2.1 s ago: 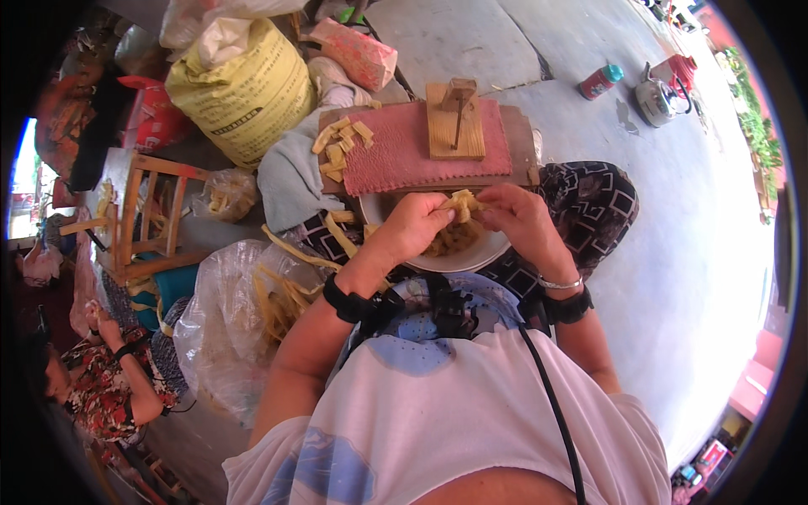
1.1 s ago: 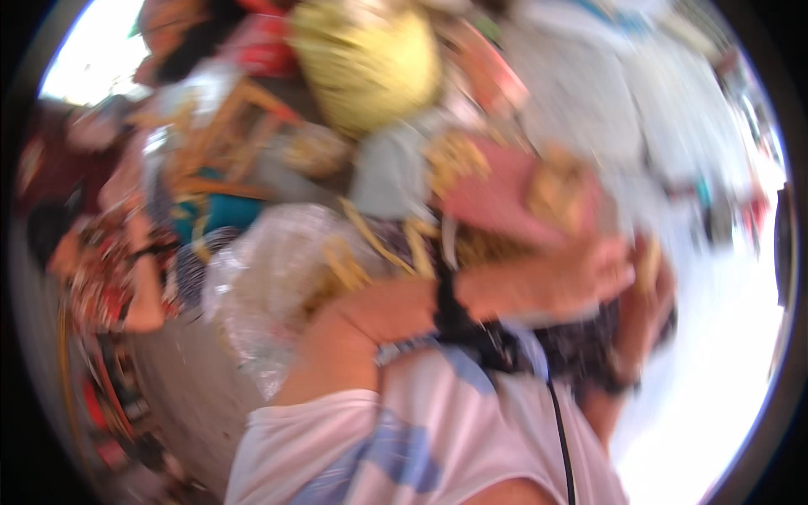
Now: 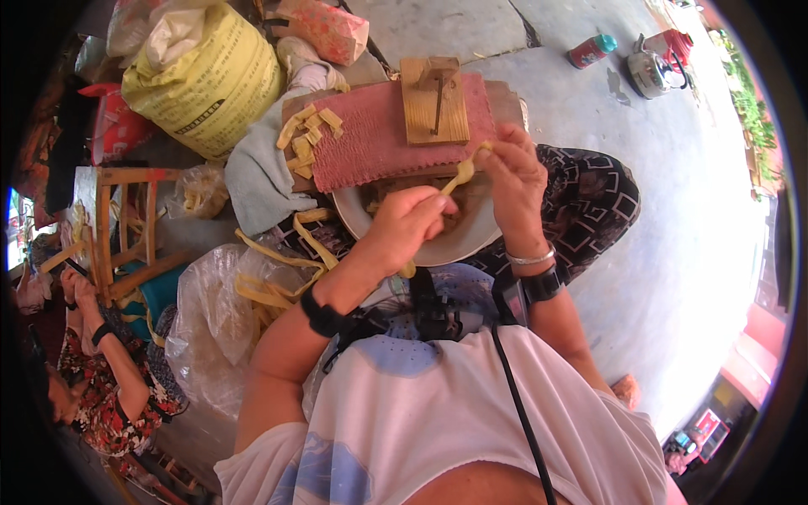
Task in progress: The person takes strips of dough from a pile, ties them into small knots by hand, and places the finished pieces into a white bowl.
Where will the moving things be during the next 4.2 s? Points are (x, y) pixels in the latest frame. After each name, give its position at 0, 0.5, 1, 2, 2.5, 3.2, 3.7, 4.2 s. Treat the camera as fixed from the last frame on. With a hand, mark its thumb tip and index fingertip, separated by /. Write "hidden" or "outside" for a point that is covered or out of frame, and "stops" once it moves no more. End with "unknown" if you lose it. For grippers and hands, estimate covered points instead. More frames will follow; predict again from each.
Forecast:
long yellow dough strip: (460, 175) (449, 170) (435, 105) (445, 163) (450, 143) (462, 153) (445, 168) (436, 117)
left hand: (443, 198)/(450, 217) (427, 178)/(425, 171) (412, 105)/(410, 105) (444, 151)/(448, 158) (456, 164)/(463, 158) (467, 168)/(458, 156) (426, 185)/(424, 186) (417, 114)/(412, 120)
right hand: (477, 158)/(478, 145) (467, 178)/(453, 165) (467, 109)/(466, 106) (445, 146)/(450, 135) (451, 143)/(453, 144) (460, 167)/(449, 156) (479, 165)/(487, 125) (464, 123)/(460, 123)

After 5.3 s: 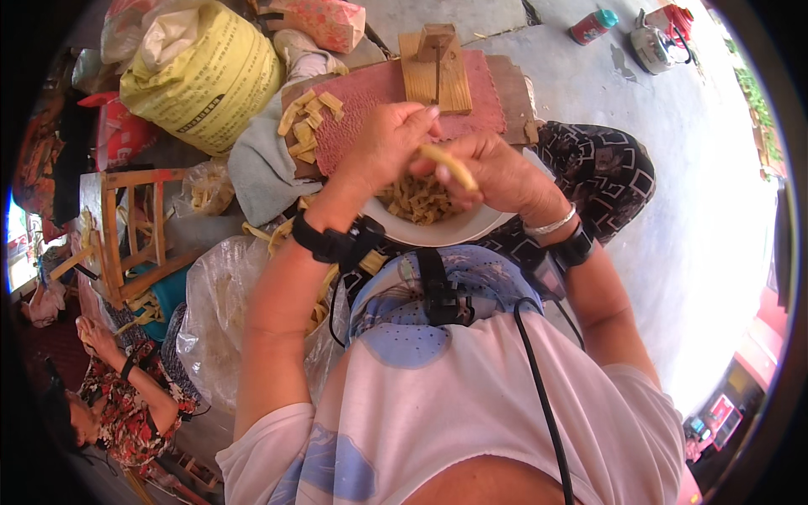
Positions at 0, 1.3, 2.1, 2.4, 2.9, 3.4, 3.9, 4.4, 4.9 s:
long yellow dough strip: (447, 164) (464, 149) (452, 156) (453, 126) (433, 96) (458, 112) (468, 116) (470, 151) (463, 133)
left hand: (440, 113)/(440, 131) (453, 168)/(458, 187) (428, 163)/(419, 164) (430, 128)/(425, 134) (412, 87)/(404, 92) (456, 116)/(443, 121) (469, 143)/(480, 140) (455, 153)/(463, 137) (453, 138)/(451, 132)
right hand: (436, 163)/(430, 177) (474, 141)/(476, 132) (485, 160)/(486, 172) (492, 136)/(479, 132) (469, 96)/(473, 102) (462, 116)/(458, 101) (468, 117)/(464, 123) (463, 146)/(446, 163) (470, 145)/(473, 140)

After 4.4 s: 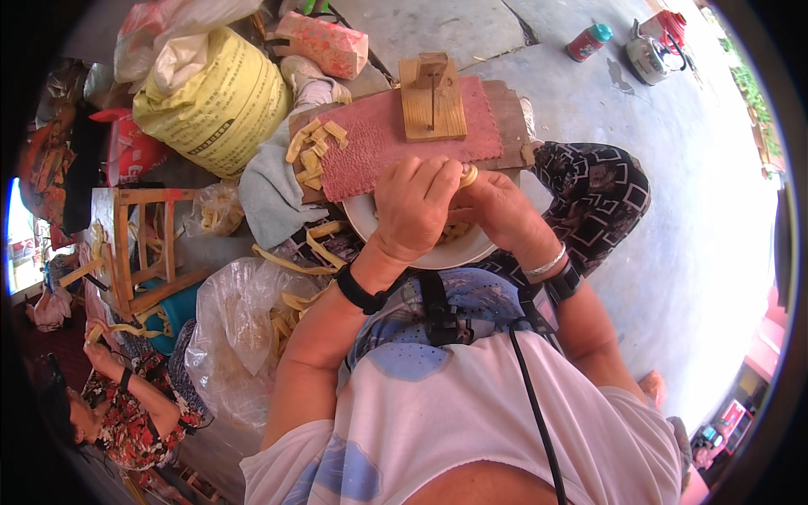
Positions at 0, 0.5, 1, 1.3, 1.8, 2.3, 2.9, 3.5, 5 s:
long yellow dough strip: (466, 175) (459, 159) (461, 172) (455, 189) (433, 110) (428, 151) (467, 135) (456, 169) (405, 124)
left hand: (451, 178)/(458, 163) (450, 163)/(448, 157) (443, 189)/(440, 186) (424, 192)/(421, 198) (405, 112)/(403, 126) (410, 148)/(399, 157) (463, 157)/(474, 159) (458, 178)/(465, 159) (386, 126)/(381, 124)
right hand: (460, 171)/(444, 187) (466, 170)/(469, 165) (494, 162)/(485, 132) (501, 183)/(501, 187) (482, 117)/(483, 122) (472, 151)/(465, 137) (456, 138)/(447, 130) (454, 167)/(442, 173) (463, 131)/(466, 126)

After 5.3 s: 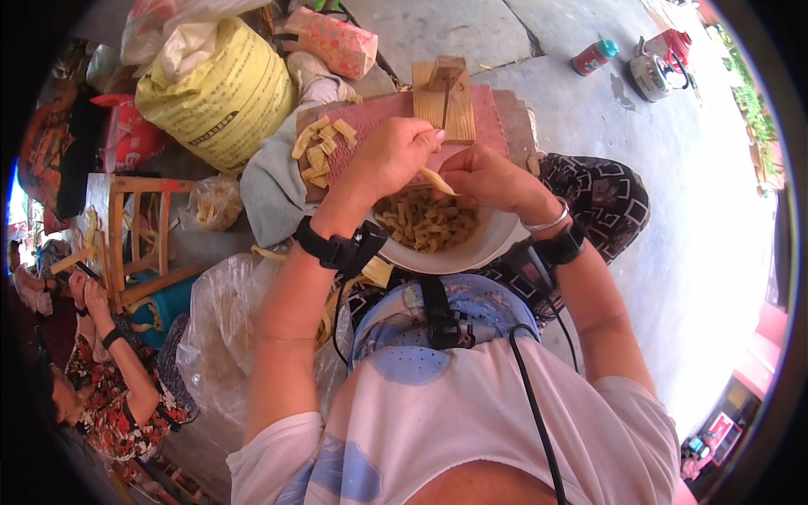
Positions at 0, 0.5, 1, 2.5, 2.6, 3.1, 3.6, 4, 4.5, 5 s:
long yellow dough strip: (437, 181) (469, 134) (467, 180) (443, 128) (442, 119) (405, 104) (443, 168) (460, 195) (521, 150) (505, 195)
left hand: (440, 138)/(433, 149) (462, 155)/(464, 166) (449, 186)/(461, 170) (418, 128)/(415, 128) (416, 122)/(414, 121) (403, 116)/(402, 118) (439, 180)/(439, 179) (457, 189)/(457, 195) (519, 176)/(520, 183) (498, 200)/(491, 194)
right hand: (438, 185)/(437, 194) (478, 141)/(477, 130) (461, 181)/(445, 189) (482, 130)/(479, 129) (479, 124)/(476, 122) (480, 151)/(470, 138) (477, 192)/(474, 186) (473, 185)/(466, 184) (534, 155)/(524, 133) (511, 188)/(485, 178)

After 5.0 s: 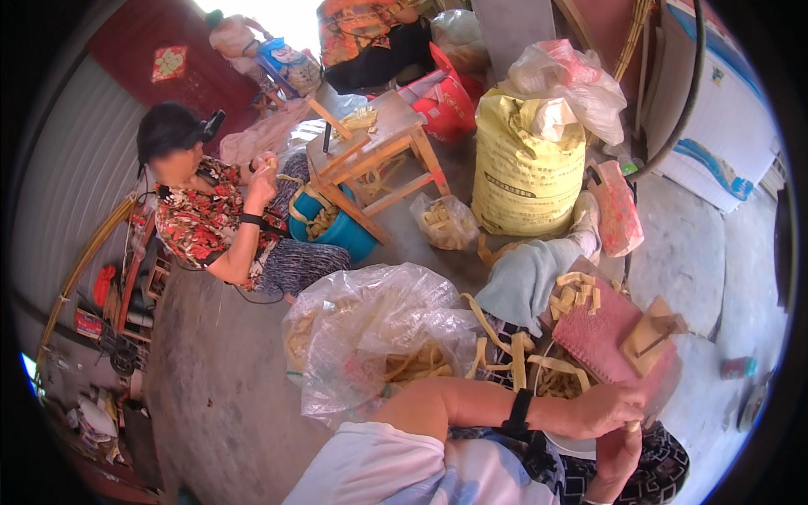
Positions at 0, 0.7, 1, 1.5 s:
long yellow dough strip: (630, 424) (622, 404) (626, 393) (625, 399)
left hand: (625, 424)/(627, 418) (609, 412)/(607, 411) (607, 389)/(615, 385) (609, 391)/(622, 391)
right hand: (636, 423)/(629, 405) (644, 404)/(649, 398) (654, 406)/(672, 387) (623, 409)/(626, 400)

